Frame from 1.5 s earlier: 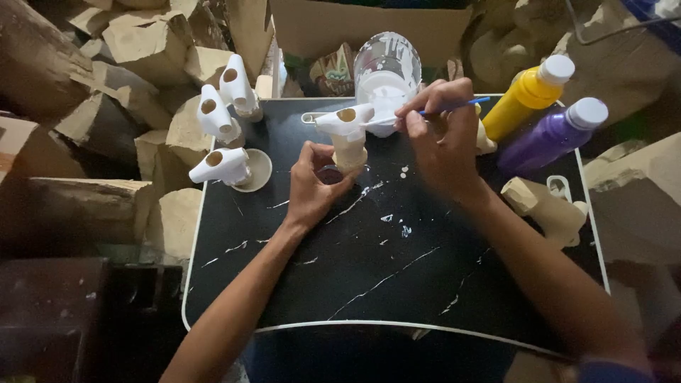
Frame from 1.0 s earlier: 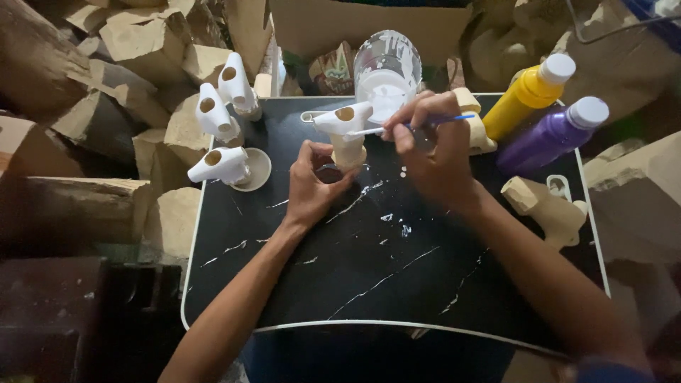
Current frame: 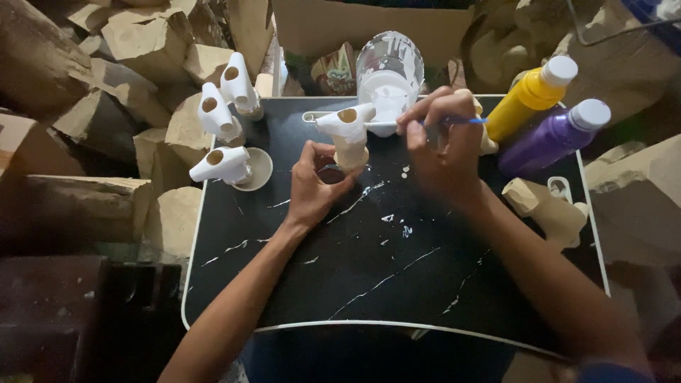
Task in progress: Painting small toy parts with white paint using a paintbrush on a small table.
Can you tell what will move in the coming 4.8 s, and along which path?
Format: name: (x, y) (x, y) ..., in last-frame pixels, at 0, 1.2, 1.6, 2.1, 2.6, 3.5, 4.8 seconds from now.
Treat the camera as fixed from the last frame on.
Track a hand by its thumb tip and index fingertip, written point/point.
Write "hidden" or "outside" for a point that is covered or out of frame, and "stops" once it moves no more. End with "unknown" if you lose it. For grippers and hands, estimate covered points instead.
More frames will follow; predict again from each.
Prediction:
blue-handled paintbrush: (424, 122) (383, 153) (384, 154) (394, 152) (391, 152) (405, 154) (404, 136)
right hand: (413, 119)/(428, 124) (362, 149)/(379, 159) (361, 150)/(378, 159) (376, 148)/(389, 160) (372, 154)/(382, 157) (386, 152)/(398, 163) (387, 134)/(395, 145)

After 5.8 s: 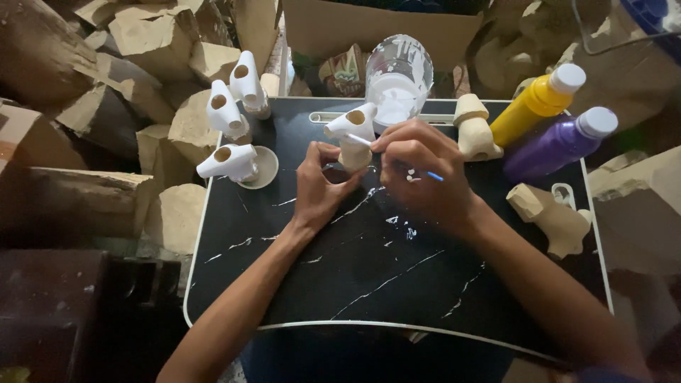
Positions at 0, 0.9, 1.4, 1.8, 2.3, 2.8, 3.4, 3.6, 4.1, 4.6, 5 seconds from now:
blue-handled paintbrush: (394, 156) (383, 166) (382, 169) (392, 163) (402, 152) (423, 129) (438, 75) (430, 81) (427, 83) (474, 58) (431, 126)
right hand: (382, 152)/(385, 164) (365, 162)/(368, 174) (365, 166)/(366, 177) (376, 159)/(379, 171) (385, 147)/(391, 157) (406, 128)/(415, 135) (438, 79)/(446, 69) (428, 85)/(433, 77) (430, 87)/(424, 81) (484, 49)/(483, 52) (425, 127)/(439, 117)

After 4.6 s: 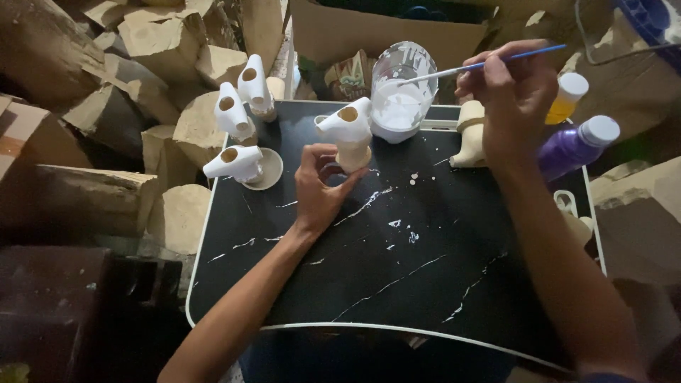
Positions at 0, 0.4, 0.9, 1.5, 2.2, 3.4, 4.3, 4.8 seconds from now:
blue-handled paintbrush: (479, 66) (435, 132) (386, 169) (383, 170) (388, 167) (422, 141) (442, 114) (444, 113)
right hand: (489, 58)/(488, 61) (430, 132)/(444, 122) (379, 167)/(381, 176) (375, 167)/(371, 177) (380, 172)/(379, 173) (410, 130)/(420, 141) (442, 105)/(450, 107) (447, 102)/(456, 101)

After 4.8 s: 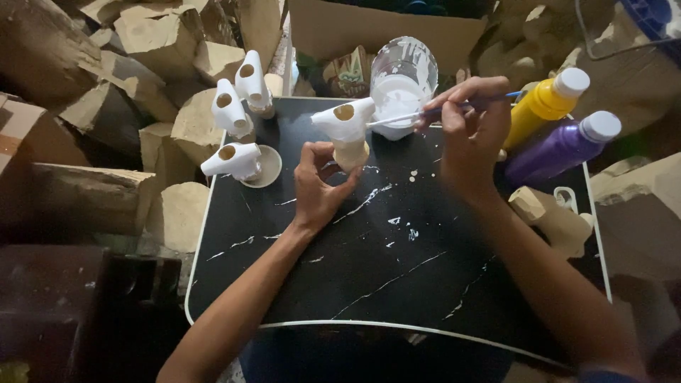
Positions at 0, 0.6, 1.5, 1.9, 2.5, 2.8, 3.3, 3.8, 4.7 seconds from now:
blue-handled paintbrush: (444, 110) (391, 163) (433, 112) (435, 106) (420, 131) (429, 126) (408, 143) (414, 144) (389, 157)
right hand: (447, 98)/(456, 97) (383, 158)/(386, 170) (430, 107)/(437, 103) (439, 100)/(444, 94) (417, 125)/(418, 131) (426, 123)/(427, 128) (405, 141)/(410, 137) (406, 138)/(408, 143) (380, 154)/(371, 155)

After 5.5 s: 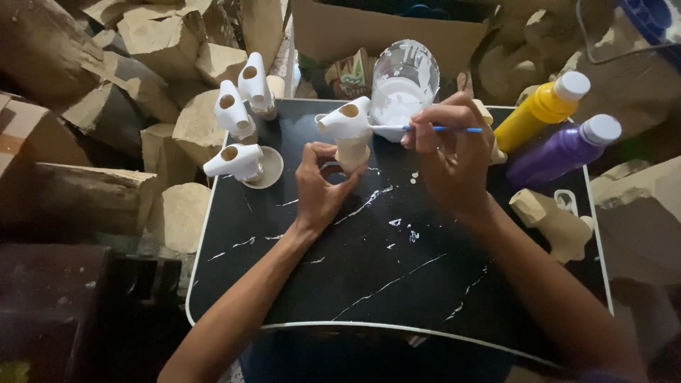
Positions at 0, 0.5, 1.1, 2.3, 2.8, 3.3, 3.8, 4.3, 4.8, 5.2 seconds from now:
blue-handled paintbrush: (426, 129) (433, 127) (392, 161) (431, 123) (441, 111) (446, 108) (437, 120) (434, 126) (425, 131) (429, 125)
right hand: (422, 121)/(418, 122) (429, 119)/(426, 117) (380, 160)/(373, 159) (428, 113)/(425, 112) (444, 101)/(443, 94) (447, 94)/(446, 92) (432, 109)/(435, 108) (430, 114)/(432, 119) (410, 119)/(417, 123) (415, 117)/(419, 118)

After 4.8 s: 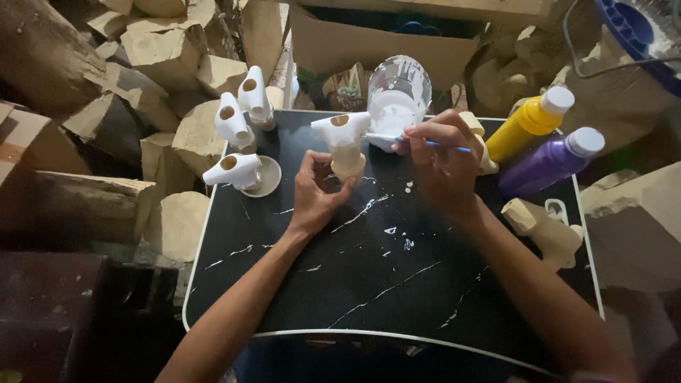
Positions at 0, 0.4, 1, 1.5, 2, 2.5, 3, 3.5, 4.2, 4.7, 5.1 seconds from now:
blue-handled paintbrush: (417, 143) (421, 137) (421, 138) (423, 132) stops
right hand: (403, 131)/(410, 134) (408, 129)/(411, 130) (412, 130)/(415, 133) (422, 123)/(417, 123) stops

